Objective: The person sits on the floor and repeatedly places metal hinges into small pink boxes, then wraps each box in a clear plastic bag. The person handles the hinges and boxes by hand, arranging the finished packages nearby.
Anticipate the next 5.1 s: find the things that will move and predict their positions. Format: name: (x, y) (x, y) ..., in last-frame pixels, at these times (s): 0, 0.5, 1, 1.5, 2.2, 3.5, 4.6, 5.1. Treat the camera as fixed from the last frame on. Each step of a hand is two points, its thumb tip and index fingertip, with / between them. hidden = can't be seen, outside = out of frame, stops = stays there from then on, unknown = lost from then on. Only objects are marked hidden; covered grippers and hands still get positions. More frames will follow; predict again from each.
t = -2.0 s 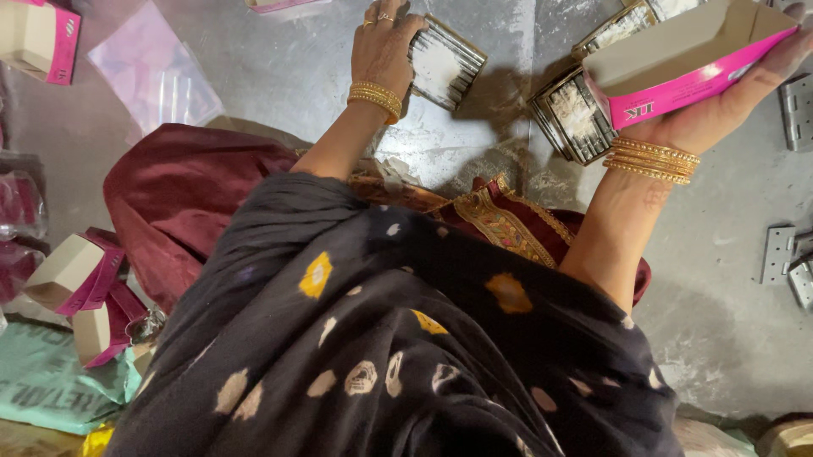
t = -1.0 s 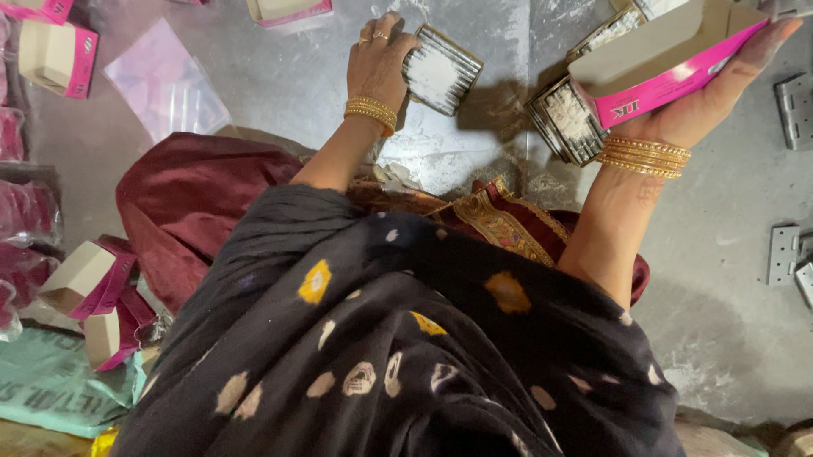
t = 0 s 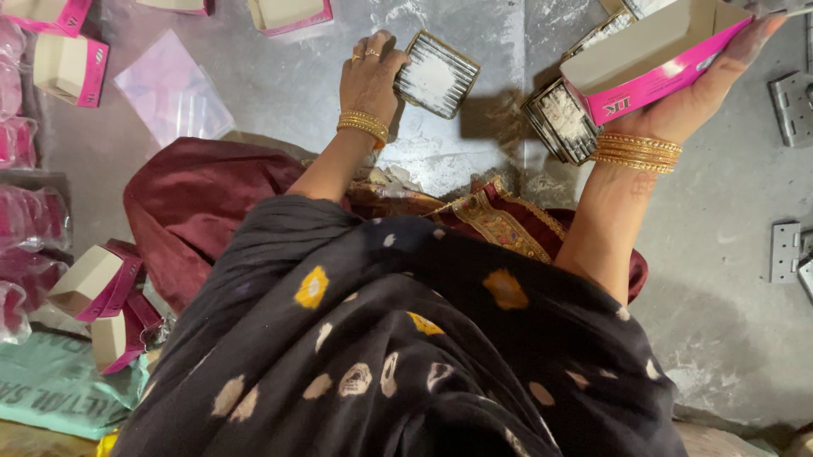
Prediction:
pink cardboard box lid: (654, 61) (649, 62) (648, 63) (650, 61) (650, 49) (584, 56) hidden (471, 144)
left hand: (386, 82)/(404, 65) (382, 81)/(402, 67) (382, 85)/(402, 72) (381, 88)/(401, 74) (381, 83)/(400, 71) outside/(443, 6) (384, 114)/(387, 105) (380, 116)/(383, 101)
right hand: (761, 46)/outside (754, 46)/outside (759, 43)/outside (760, 40)/(726, 6) (768, 28)/outside outside (454, 123)/(474, 98) (459, 115)/(467, 99)

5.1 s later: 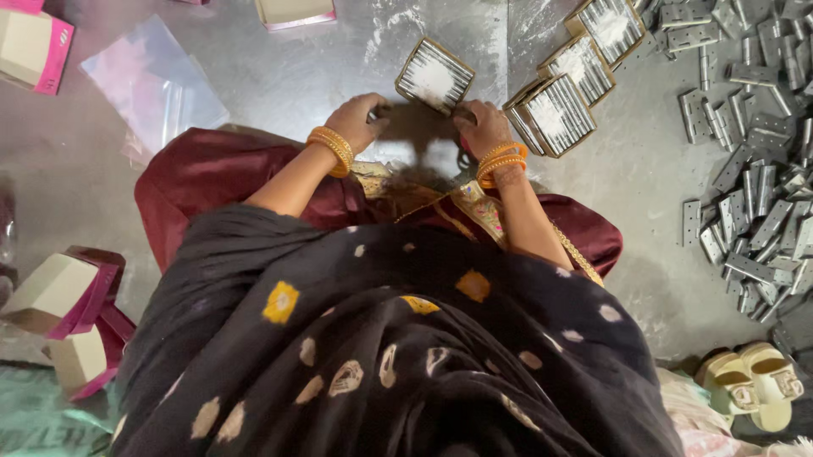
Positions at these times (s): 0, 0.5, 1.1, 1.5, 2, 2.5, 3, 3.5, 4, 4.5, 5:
pink cardboard box lid: (467, 150) (467, 155) (471, 147) (477, 139) (488, 105) (429, 98) (357, 63) (365, 63) (363, 48) (371, 41) (365, 56)
left hand: (385, 123)/(385, 108) (387, 105)/(390, 72) (388, 92)/(384, 54) (383, 75)/(385, 75) (364, 67)/(369, 64) (397, 73)/(392, 61) (344, 66)/(328, 59) (352, 64)/(328, 48) (346, 53)/(323, 42) (353, 47)/(327, 33) (352, 57)/(327, 42)
right hand: (457, 123)/(462, 107) (460, 123)/(459, 114) (470, 103)/(473, 92) (459, 121)/(494, 81) (494, 95)/(494, 83) (462, 107)/(486, 61) (618, 205)/(640, 206) (615, 197)/(632, 195) (592, 207)/(622, 200) (615, 208)/(624, 203) (761, 199)/outside

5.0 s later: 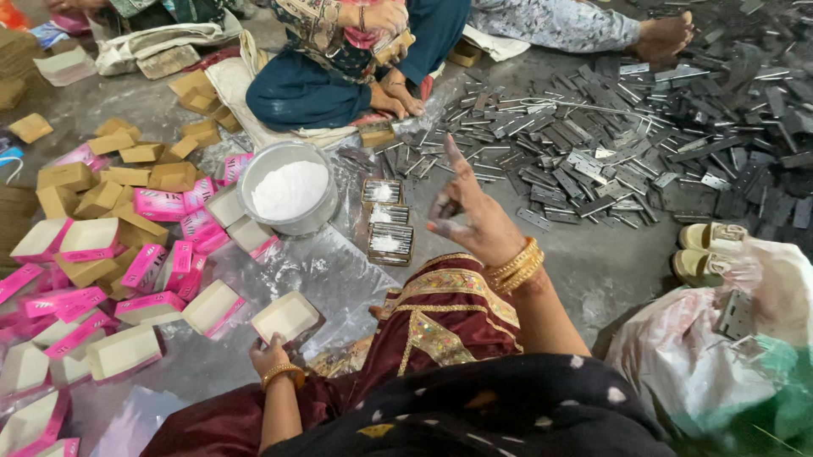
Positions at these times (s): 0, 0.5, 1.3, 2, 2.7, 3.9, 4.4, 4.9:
pink cardboard box lid: (286, 319) (290, 306) (319, 311) (322, 297) (315, 293) (467, 219) (407, 225) (330, 304)
small brown box of hinges: (391, 46) (391, 46) (391, 46) (391, 46) (391, 46) (439, 157) (319, 244) (250, 343)
left hand: (276, 325)/(261, 330) (278, 318)/(263, 321) (297, 316)/(300, 309) (316, 313)/(327, 315) (326, 321)/(334, 325) (425, 218)/(428, 180) (344, 313)/(324, 275) (279, 326)/(287, 327)
right hand: (431, 229)/(456, 140) (343, 306)/(329, 281) (332, 288)/(331, 270) (332, 288)/(326, 284) (327, 314)/(323, 270) (476, 209)/(478, 211) (407, 215)/(406, 212) (342, 326)/(333, 279)

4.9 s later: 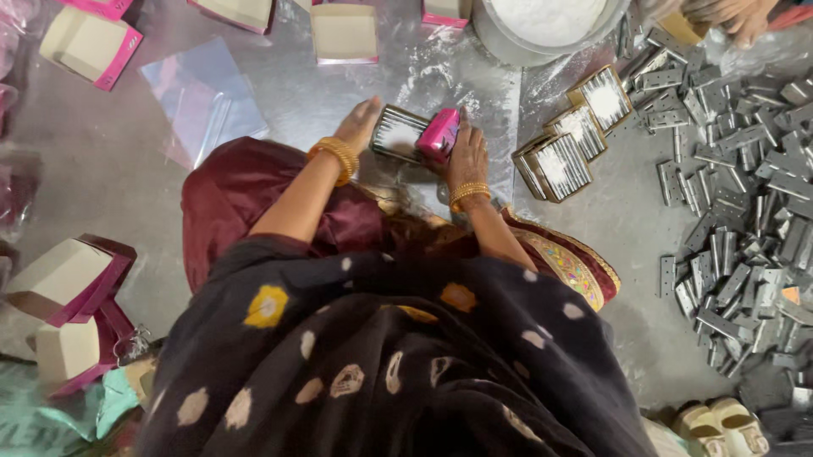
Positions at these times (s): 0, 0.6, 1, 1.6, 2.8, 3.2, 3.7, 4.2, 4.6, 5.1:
pink cardboard box lid: (440, 133) (419, 149) (398, 133) (453, 135) (410, 141) (417, 138) (425, 145) stops
small brown box of hinges: (401, 133) (375, 116) (383, 121) (394, 128) (384, 118) (377, 118) hidden hidden hidden hidden
left hand: (380, 103)/(374, 105) (385, 84)/(392, 112) (389, 92)/(382, 99) (391, 156)/(408, 107) (396, 156)/(410, 100) (389, 155)/(401, 109) (395, 150)/(406, 111) (396, 158)/(401, 144) stops
right hand: (428, 164)/(468, 115) (400, 179)/(448, 124) (379, 161)/(420, 97) (429, 138)/(493, 106) (392, 166)/(434, 113) (392, 158)/(427, 103) (395, 161)/(409, 101) (382, 164)/(414, 102) (390, 157)/(411, 105) (401, 169)/(399, 107)

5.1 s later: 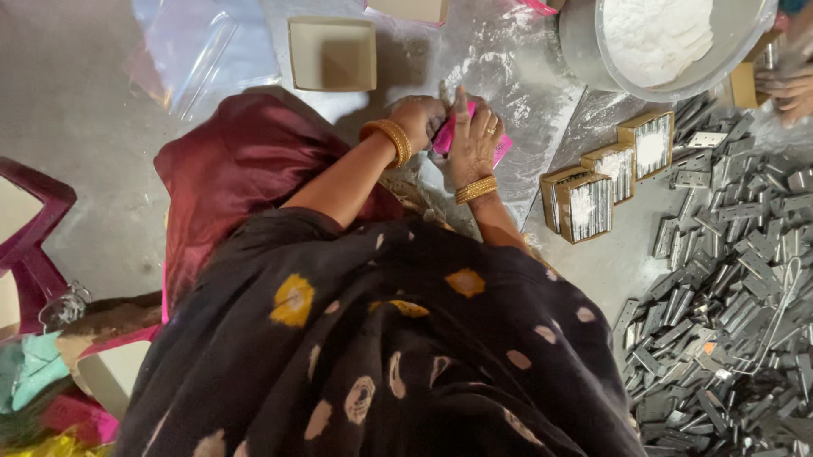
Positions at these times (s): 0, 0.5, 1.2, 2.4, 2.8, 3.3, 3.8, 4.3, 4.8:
pink cardboard box lid: (467, 135) (468, 134) (525, 90) (511, 127) (520, 104) stops
small brown box of hinges: (587, 208) (587, 208) (587, 208) (587, 208) (587, 208) (587, 208) (587, 208) (639, 180) (605, 179)
left hand: (431, 130)/(442, 119) (429, 135)/(436, 129) (505, 61)/(518, 49) (522, 132)/(523, 107) (481, 149)/(483, 151) (445, 20)/(438, 22) (415, 60)/(415, 72) (430, 79)/(426, 88) (433, 78)/(426, 88)
right hand: (435, 150)/(466, 88) (434, 140)/(459, 85) (495, 105)/(555, 62) (605, 124)/(625, 109) (565, 106)/(571, 94) (529, 115)/(534, 95) (646, 161)/(654, 161) (571, 168)/(640, 153) (583, 175)/(625, 165)

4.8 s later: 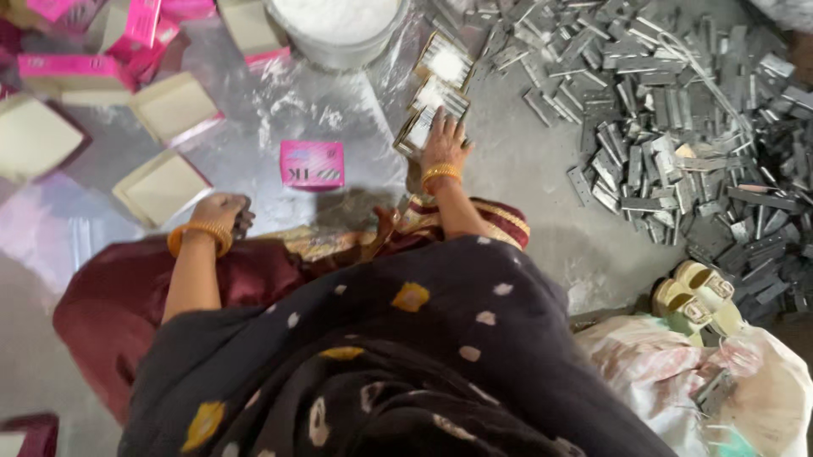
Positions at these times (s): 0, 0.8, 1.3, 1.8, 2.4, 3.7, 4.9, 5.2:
pink cardboard box lid: (161, 190) (164, 217) (343, 144) (334, 160) (285, 160) (291, 162) (311, 150) (311, 150)
small brown box of hinges: (426, 135) (311, 161) (309, 160) (312, 154) hidden hidden hidden hidden
pink cardboard box lid: (175, 109) (175, 109) (175, 109) (175, 109) (175, 109) (175, 109) (172, 127) (161, 125)
left hand: (246, 197)/(252, 205) (188, 213)/(190, 212) (336, 142)/(339, 131) (280, 165)/(279, 155) (266, 148)/(284, 146) (248, 147)/(276, 154) (228, 165)/(202, 147) (219, 170)/(194, 141)
right hand: (431, 136)/(448, 100) (316, 185)/(318, 126) (343, 158)/(361, 87) (348, 191)/(357, 115) (301, 189)/(288, 107) (291, 172)/(268, 128) (407, 101)/(437, 59) (458, 43)/(532, 26)

